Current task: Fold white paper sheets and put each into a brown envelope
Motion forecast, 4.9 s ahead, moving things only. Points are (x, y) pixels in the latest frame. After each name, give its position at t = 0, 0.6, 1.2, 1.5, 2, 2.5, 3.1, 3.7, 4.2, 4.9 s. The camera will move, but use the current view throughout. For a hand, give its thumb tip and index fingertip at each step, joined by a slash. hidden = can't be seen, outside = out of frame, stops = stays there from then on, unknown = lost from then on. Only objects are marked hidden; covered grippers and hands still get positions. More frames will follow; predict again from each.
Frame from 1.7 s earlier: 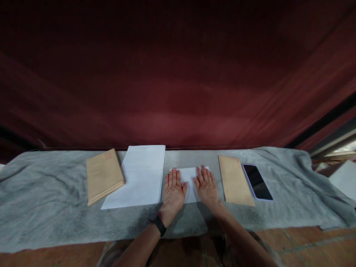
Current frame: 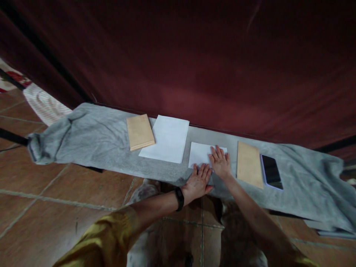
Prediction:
left hand: (214, 186)/(212, 170) (206, 161)/(205, 151) (202, 154)/(197, 144) (204, 157)/(206, 147) (205, 155)/(201, 145) (203, 159)/(206, 149) (205, 159)/(202, 149) (205, 156)/(204, 146) (207, 158)/(201, 145) (208, 160)/(207, 150)
right hand: (211, 157)/(212, 148) (211, 156)/(212, 148) (217, 154)/(222, 147) (208, 155)/(209, 148) (214, 156)/(221, 148) (210, 162)/(212, 152) (219, 158)/(221, 153) (212, 155)/(216, 147) (216, 154)/(223, 147) (212, 159)/(213, 149)

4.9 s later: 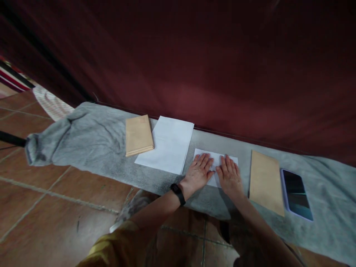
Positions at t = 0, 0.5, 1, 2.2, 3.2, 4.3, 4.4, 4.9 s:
folded white paper sheet: (215, 171) (213, 169) (211, 168) (221, 165) (211, 166) stops
left hand: (213, 172)/(213, 160) (204, 166)/(199, 154) (201, 159)/(195, 148) (206, 152)/(206, 151) (194, 158)/(194, 141) (213, 173)/(214, 161) (211, 171)/(212, 160) (210, 167)/(207, 154)
right hand: (218, 171)/(220, 159) (220, 168)/(226, 156) (219, 166)/(226, 156) (210, 176)/(212, 158) (235, 172)/(235, 160) (220, 164)/(222, 154) (217, 164)/(219, 154) (223, 161)/(223, 153)

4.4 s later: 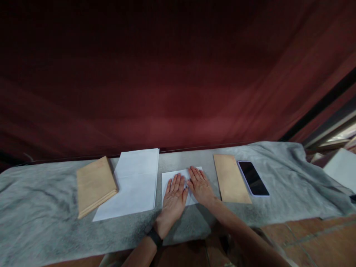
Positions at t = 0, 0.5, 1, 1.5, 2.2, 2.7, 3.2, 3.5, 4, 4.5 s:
left hand: (185, 191)/(184, 178) (184, 187)/(177, 175) (182, 187)/(178, 175) (180, 186)/(174, 174) (184, 193)/(183, 179) (178, 191)/(172, 178) (180, 192)/(178, 179) (177, 190)/(171, 177) (182, 194)/(176, 181) (184, 190)/(177, 178)
right hand: (188, 181)/(188, 170) (193, 176)/(191, 167) (188, 182)/(187, 172) (194, 182)/(200, 169) (190, 188)/(190, 176) (195, 186)/(198, 172) (188, 195)/(187, 182) (190, 191)/(192, 178) (191, 191)/(191, 178) (193, 189)/(192, 177)

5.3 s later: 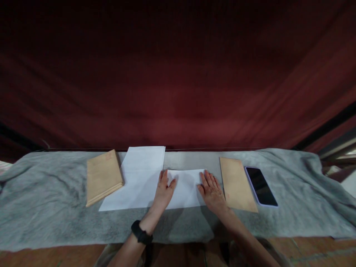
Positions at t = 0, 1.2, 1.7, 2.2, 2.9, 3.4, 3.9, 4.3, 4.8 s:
folded white paper sheet: (188, 188) (194, 180) (190, 187) stops
left hand: (174, 180)/(168, 171) (183, 185)/(179, 173) (171, 185)/(172, 168) (173, 187)/(175, 174) (193, 194)/(192, 180) (188, 187)/(182, 174) (188, 187)/(181, 174) (187, 190)/(179, 176) (189, 196)/(188, 181)
right hand: (201, 186)/(202, 175) (216, 175)/(211, 174) (213, 193)/(211, 180) (213, 197)/(210, 187) (199, 184)/(197, 175) (197, 186)/(200, 174) (195, 184)/(197, 172) stops

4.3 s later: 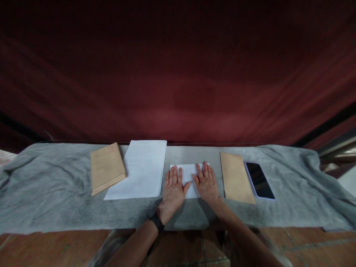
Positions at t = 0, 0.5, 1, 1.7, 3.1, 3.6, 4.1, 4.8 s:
left hand: (187, 183)/(180, 169) (190, 188)/(189, 174) (190, 188)/(187, 174) (188, 180)/(181, 168) (191, 185)/(188, 171) (186, 183)/(185, 171) (183, 182)/(175, 168) (196, 195)/(195, 181)
right hand: (195, 177)/(198, 165) (194, 176)/(198, 165) (194, 176)/(198, 166) (198, 177)/(204, 166) (199, 179)/(204, 166) (194, 184)/(194, 171) (199, 184)/(206, 170) (200, 188)/(198, 174)

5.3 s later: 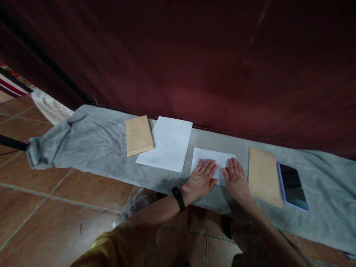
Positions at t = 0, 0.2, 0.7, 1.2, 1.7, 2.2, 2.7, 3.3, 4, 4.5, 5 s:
left hand: (217, 181)/(217, 168) (216, 180)/(217, 167) (208, 163)/(204, 151) (209, 165)/(202, 150) (206, 162)/(198, 149) (213, 173)/(208, 157) (211, 170)/(205, 153) (208, 165)/(204, 152) (208, 166)/(203, 152) (205, 162)/(202, 150) (197, 155)/(195, 143)
right hand: (225, 174)/(229, 161) (223, 170)/(228, 158) (220, 165)/(224, 155) (214, 166)/(217, 155) (219, 165)/(226, 153) (219, 165)/(225, 154) (220, 165)/(226, 154) (217, 167)/(221, 155) (215, 170)/(217, 158) (220, 169)/(224, 157) (218, 167)/(224, 156)

